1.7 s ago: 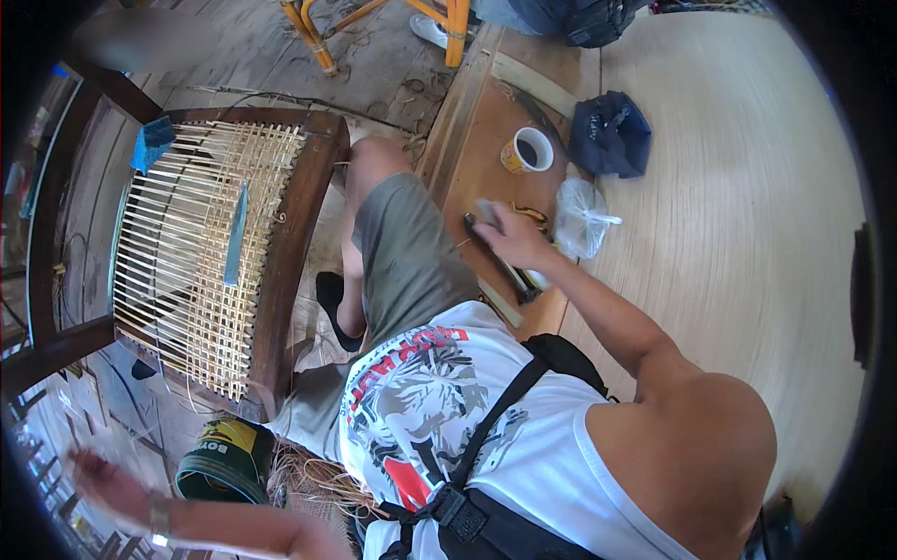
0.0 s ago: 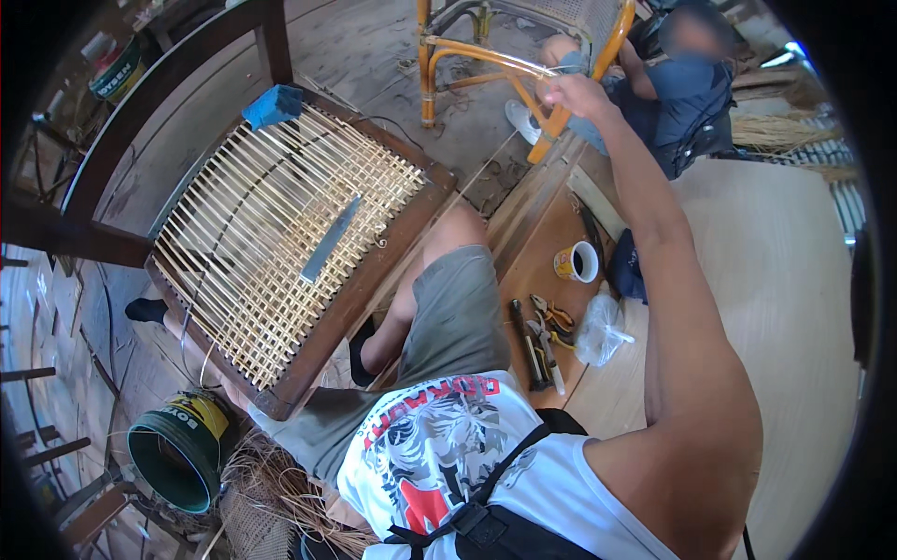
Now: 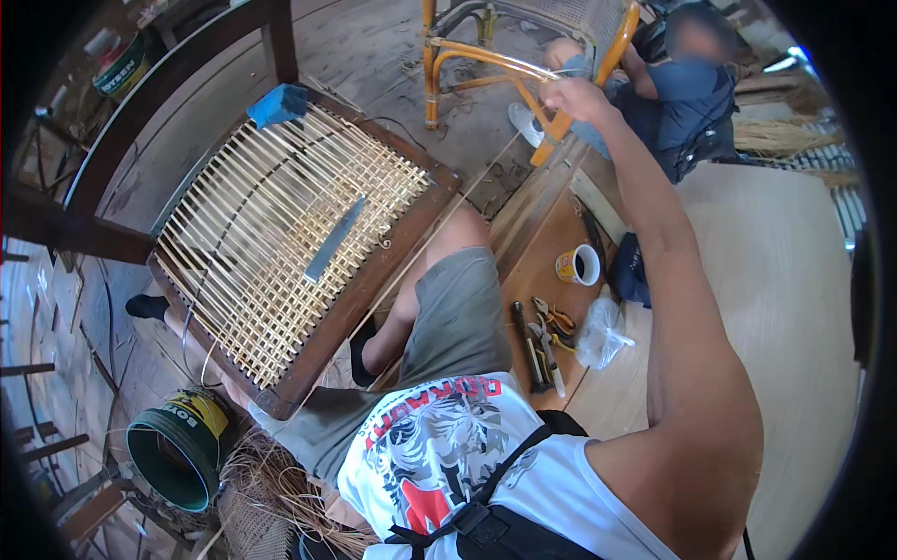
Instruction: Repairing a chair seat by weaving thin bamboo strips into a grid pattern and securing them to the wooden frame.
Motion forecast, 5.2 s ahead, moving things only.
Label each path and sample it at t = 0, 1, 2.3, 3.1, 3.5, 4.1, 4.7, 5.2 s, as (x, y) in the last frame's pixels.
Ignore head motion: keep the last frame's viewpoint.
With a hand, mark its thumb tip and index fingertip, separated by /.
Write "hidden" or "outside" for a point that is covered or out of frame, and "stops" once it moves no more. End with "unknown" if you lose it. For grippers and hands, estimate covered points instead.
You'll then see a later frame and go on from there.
white-handled knife: (551, 364) (551, 364) (343, 343) (335, 343) (358, 362) (548, 368) hidden hidden
thin bamboo strip: (421, 246) (374, 296) (316, 349) (321, 346) (299, 309) (358, 364) (569, 509) (584, 372)
left hand: (123, 526)/(116, 508) (373, 313)/(381, 311) (322, 377)/(332, 371) (324, 367)/(331, 364) (253, 355)/(253, 346) (133, 400)/(131, 382) (557, 534)/(595, 492) (638, 494)/(623, 497)
right hand: (544, 102)/(555, 99) (587, 228)/(594, 231) (337, 314)/(341, 319) (308, 306)/(329, 334) (333, 302)/(368, 353) (547, 370)/(554, 361) (558, 275)/(587, 273) (564, 257)/(584, 254)

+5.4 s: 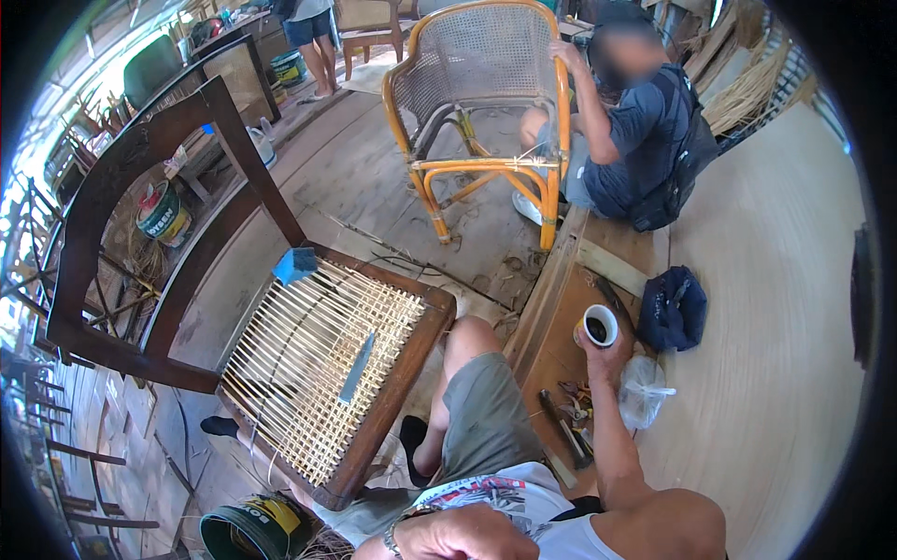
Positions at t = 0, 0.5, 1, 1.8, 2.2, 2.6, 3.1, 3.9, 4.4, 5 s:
yellow paper noodle cup: (597, 328) (518, 275) (475, 335) (346, 491) (301, 491) (264, 486) (222, 479) (479, 447) (567, 355) (605, 347)
thin bamboo strip: (377, 479) (295, 478) (288, 517) hidden hidden hidden hidden (305, 503) (326, 503) (303, 524)
left hand: outside (341, 503)/(350, 508) (330, 541)/(333, 540) (331, 531)/(336, 531) (329, 533)/(330, 528) (326, 531)/(329, 527) (325, 534)/(328, 529) (324, 527)/(327, 528) (328, 524)/(333, 527) (310, 532)/(318, 533)
right hand: (582, 329)/(604, 317) (522, 310)/(534, 238) unknown

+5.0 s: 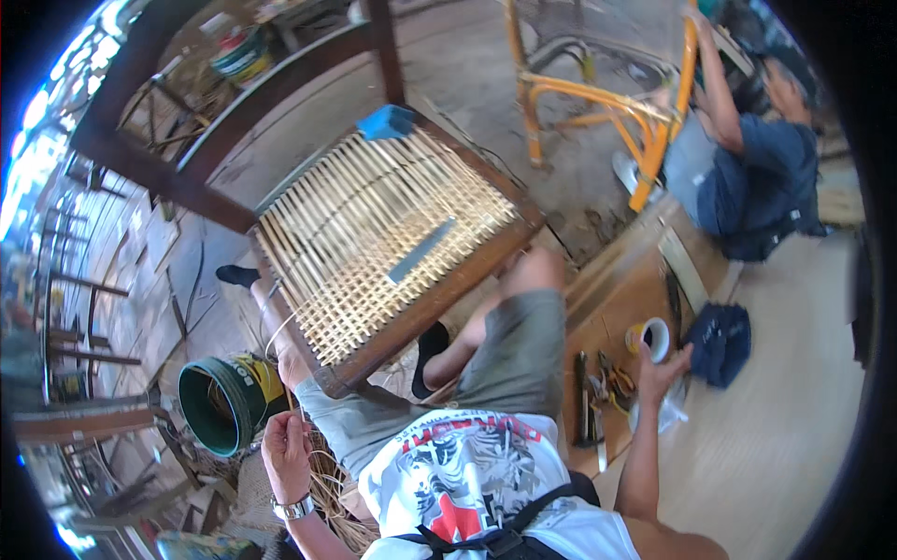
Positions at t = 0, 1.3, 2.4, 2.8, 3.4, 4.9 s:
thin bamboo strip: (292, 406) (365, 334) (382, 399) (390, 380) (431, 368) (348, 333)
left hand: (297, 418)/(304, 420) (296, 435)/(301, 442) (325, 435)/(323, 435) (309, 438)/(310, 441) (306, 454)/(308, 460) (220, 438)/(221, 446)
right hand: (641, 339)/(686, 338) (450, 189)/(455, 190) (401, 309)/(394, 274) (472, 314)/(476, 313) (546, 273)/(552, 270) (587, 146)/(596, 148)

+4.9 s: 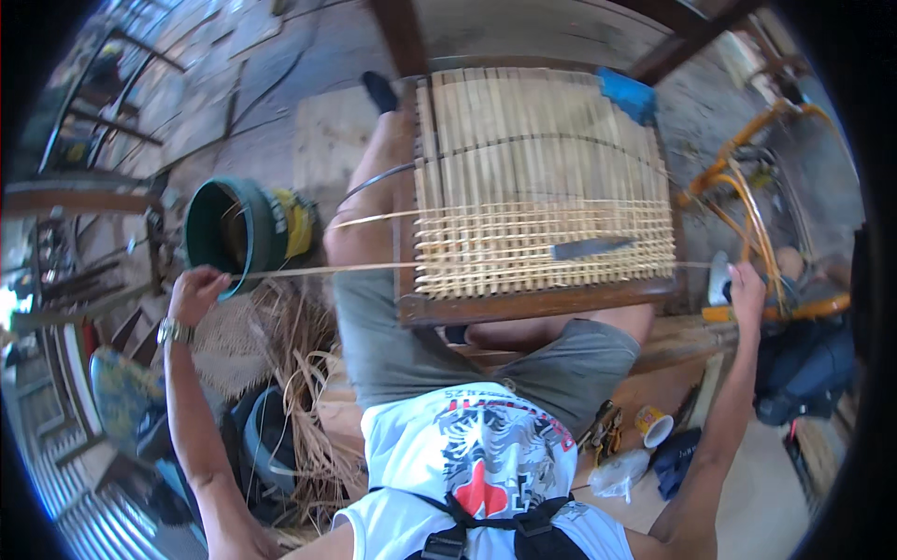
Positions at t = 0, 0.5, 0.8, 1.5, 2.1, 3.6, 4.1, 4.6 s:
thin bamboo strip: (469, 265) (411, 263) (409, 261) (391, 469) (430, 421) (370, 439) (333, 439) (348, 442)
bundle of bamboo strips: (308, 392) (308, 392) (308, 392) (308, 392) (308, 392) (288, 377) (194, 440) (198, 430)
left hand: (227, 277)/(222, 284) (209, 266)/(201, 271) (205, 267)/(194, 268) (322, 532)/(311, 519) (260, 388)/(257, 369) (253, 346)/(258, 345) (145, 421)/(154, 423) (147, 410)/(156, 415)
right hand: (735, 266)/(738, 272) (743, 284)/(745, 289) (744, 297)/(749, 296) (721, 291)/(725, 291) (731, 254)/(735, 249) (555, 214)/(560, 211) (471, 225)/(473, 217) (468, 229)/(471, 219)

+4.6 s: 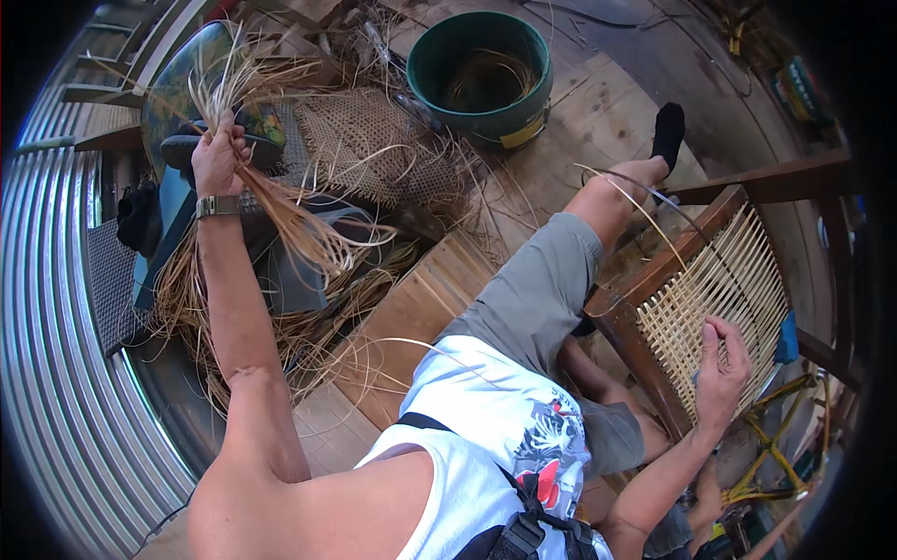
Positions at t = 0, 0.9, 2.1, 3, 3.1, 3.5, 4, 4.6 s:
thin bamboo strip: (428, 346) (435, 355) (450, 367) hidden hidden hidden hidden hidden
bundle of bamboo strips: (255, 182) (400, 164) (402, 181) (391, 221) (418, 245) (382, 227) (394, 204) (388, 199)
left hand: (225, 113)/(227, 127) (446, 214)/(442, 204) (474, 206)/(480, 188) (387, 285)/(395, 280) (392, 304)/(402, 300) (372, 268)/(371, 270) (368, 255)/(370, 257) (364, 244)/(363, 247)
right hand: (711, 326)/(714, 321) (695, 360)/(694, 357) (687, 405)/(686, 402) (619, 198)/(561, 199) (570, 150)/(507, 163) (674, 137)/(639, 116) (744, 169)/(721, 137) (722, 160)/(718, 148)

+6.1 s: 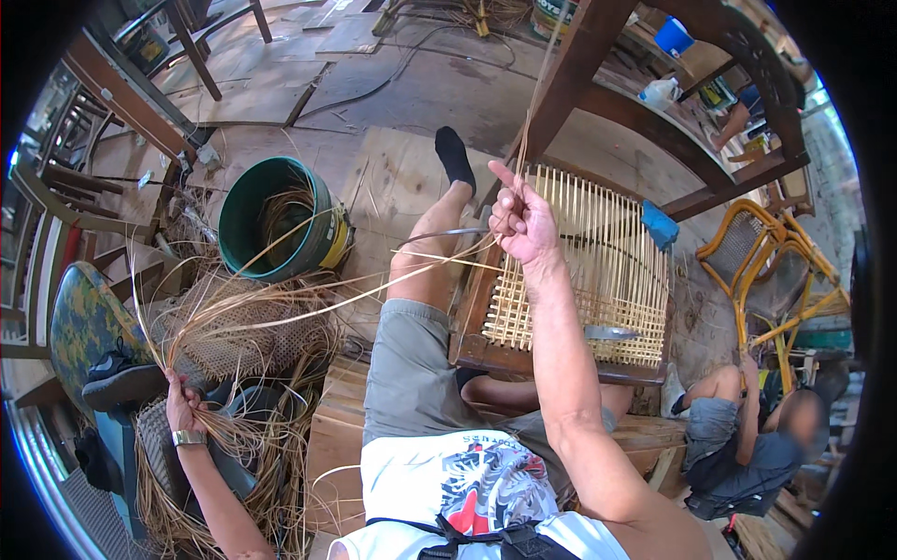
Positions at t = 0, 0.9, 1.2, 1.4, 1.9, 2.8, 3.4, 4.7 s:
bundle of bamboo strips: (182, 357) (166, 326) (145, 328) (93, 293) (174, 313) (294, 379) stops
thin bamboo strip: (442, 262) (494, 179) (503, 164) (537, 153) (572, 167) (457, 220) (427, 230) (299, 79)
left hand: (165, 370)/(182, 379) (166, 316)/(174, 338) (129, 313)/(137, 327) (52, 284)/(67, 283) (200, 333)/(201, 343) (444, 204)/(435, 170) (169, 308)/(164, 320) (207, 303)/(213, 312)

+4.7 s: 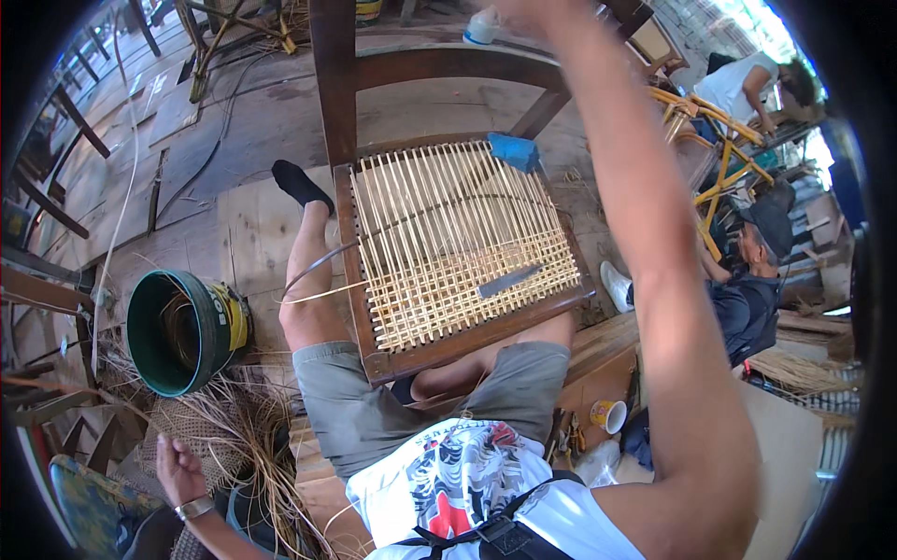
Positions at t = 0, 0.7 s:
thin bamboo strip: (129, 196) (197, 325)
left hand: (159, 435)/(167, 440) (175, 333)/(183, 329)

